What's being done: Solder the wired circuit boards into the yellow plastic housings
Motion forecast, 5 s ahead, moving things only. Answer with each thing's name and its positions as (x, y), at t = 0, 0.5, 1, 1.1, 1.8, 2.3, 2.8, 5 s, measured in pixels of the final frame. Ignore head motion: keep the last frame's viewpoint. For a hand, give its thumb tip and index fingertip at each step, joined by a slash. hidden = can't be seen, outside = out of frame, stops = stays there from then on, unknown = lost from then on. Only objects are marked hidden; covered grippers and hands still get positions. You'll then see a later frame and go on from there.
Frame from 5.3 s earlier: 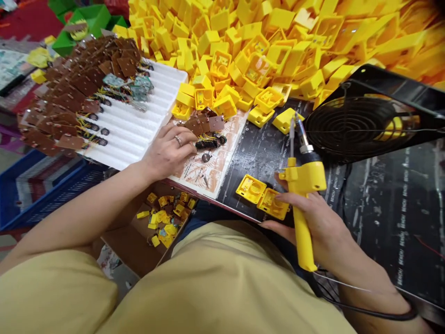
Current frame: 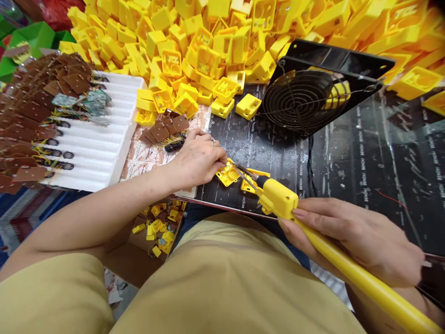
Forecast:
yellow soldering gun: (289, 208) (303, 198) (319, 187) (306, 179) (271, 172) (280, 171) (274, 162) hidden
yellow plastic housing: (253, 182) (253, 182) (253, 182) (253, 182) (242, 183) (245, 182) (241, 183) (240, 182)
brown wired circuit board: hidden hidden hidden hidden hidden (209, 160) (217, 196) hidden
left hand: (221, 161)/(220, 167) (222, 161)/(219, 166) (220, 161)/(219, 163) (216, 160)/(224, 152) (182, 132)/(185, 131) (218, 136)/(212, 144) (233, 195)/(227, 179) (230, 169)/(228, 170)

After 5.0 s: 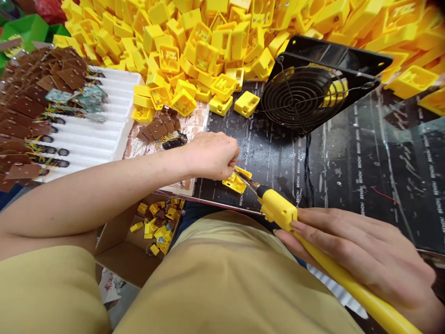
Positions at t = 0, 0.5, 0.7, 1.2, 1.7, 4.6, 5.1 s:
yellow soldering gun: hidden (317, 216) (296, 215) (313, 212) hidden hidden hidden
yellow plastic housing: (220, 104) (220, 104) (220, 104) (220, 104) (220, 104) (220, 104) (216, 128)
yellow plastic housing: (223, 85) (223, 85) (223, 85) (223, 85) (223, 85) (223, 85) (222, 113)
left hand: (227, 167)/(225, 168) (226, 167)/(225, 169) (225, 166)/(223, 170) (226, 166)/(225, 169) (231, 164)/(224, 167) (224, 193)/(239, 175) (247, 114)/(247, 91)

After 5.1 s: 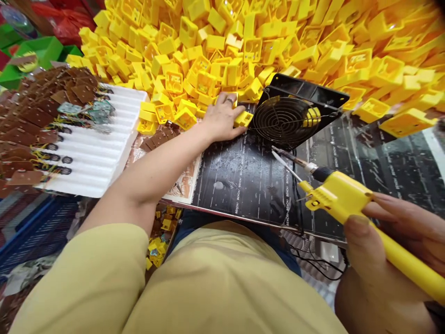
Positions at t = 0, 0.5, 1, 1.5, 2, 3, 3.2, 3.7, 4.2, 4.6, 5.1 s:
yellow soldering gun: hidden (329, 185) (266, 186) (286, 174) (281, 183) (267, 175) (269, 175) (271, 173) (230, 175) (230, 176) (234, 175)
yellow plastic housing: (243, 119) (237, 186) (245, 199) (256, 187) (253, 189) (255, 194) (255, 193) (256, 192) (260, 191) (260, 191) hidden
yellow plastic housing: (215, 143) (210, 166) (204, 192) (220, 193) (225, 190) (238, 190) (238, 190) (238, 190) hidden hidden hidden
yellow plastic housing: (221, 133) (220, 164) (213, 162) (213, 162) (213, 162) (217, 190) (216, 188) stops
brown wired circuit board: hidden hidden hidden hidden hidden hidden (171, 137) (162, 84) (171, 188) (174, 190) (173, 195)
left hand: (243, 130)/(242, 111) (220, 184)/(229, 172) (205, 195)/(218, 185) (218, 181)/(222, 178) (222, 198)/(228, 179) (216, 194)/(219, 173) (175, 138)/(178, 133) (156, 69)/(148, 82) (164, 182)/(164, 183) (179, 193)/(172, 188) (186, 182)/(195, 189)

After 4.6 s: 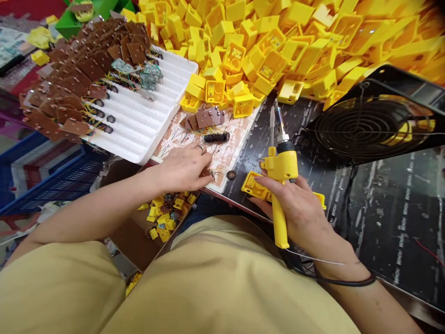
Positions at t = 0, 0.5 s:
yellow soldering gun: (280, 174) (291, 174)
left hand: (210, 178)/(203, 171) (229, 168)/(234, 178)

